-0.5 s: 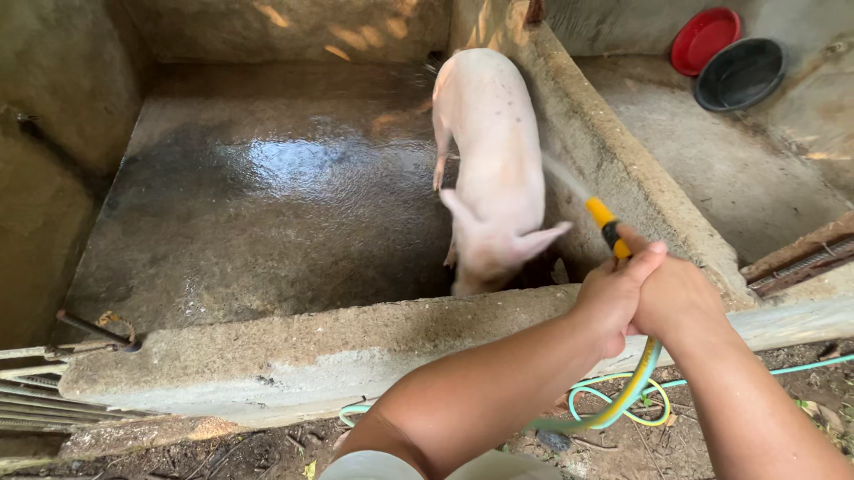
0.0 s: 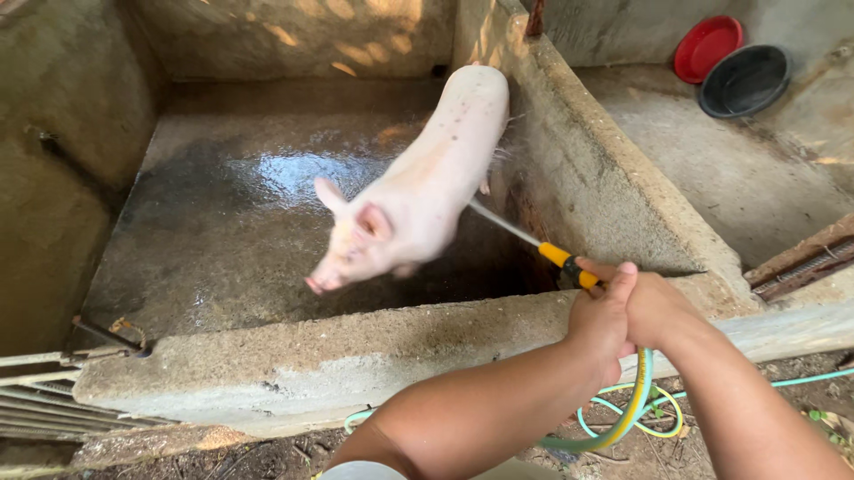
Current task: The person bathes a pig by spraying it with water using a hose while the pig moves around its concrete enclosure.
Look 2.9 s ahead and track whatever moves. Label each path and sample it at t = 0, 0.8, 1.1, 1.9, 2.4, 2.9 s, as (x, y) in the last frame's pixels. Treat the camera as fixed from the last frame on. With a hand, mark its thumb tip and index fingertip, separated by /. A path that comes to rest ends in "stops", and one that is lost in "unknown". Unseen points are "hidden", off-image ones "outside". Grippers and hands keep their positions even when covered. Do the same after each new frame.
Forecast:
garden hose with yellow spray nozzle: (571, 267) (488, 256) (450, 284) (418, 271) (402, 229) (383, 216)
left hand: (628, 266)/(621, 282) (531, 266)/(537, 272) (511, 270)/(516, 281) (467, 255)/(483, 265) (448, 234)/(462, 239) (431, 222)/(452, 238)
right hand: (586, 295)/(579, 259) (516, 274)/(495, 257) (480, 293)/(457, 278) (441, 279)/(426, 266) (434, 237)/(408, 221) (412, 236)/(397, 214)

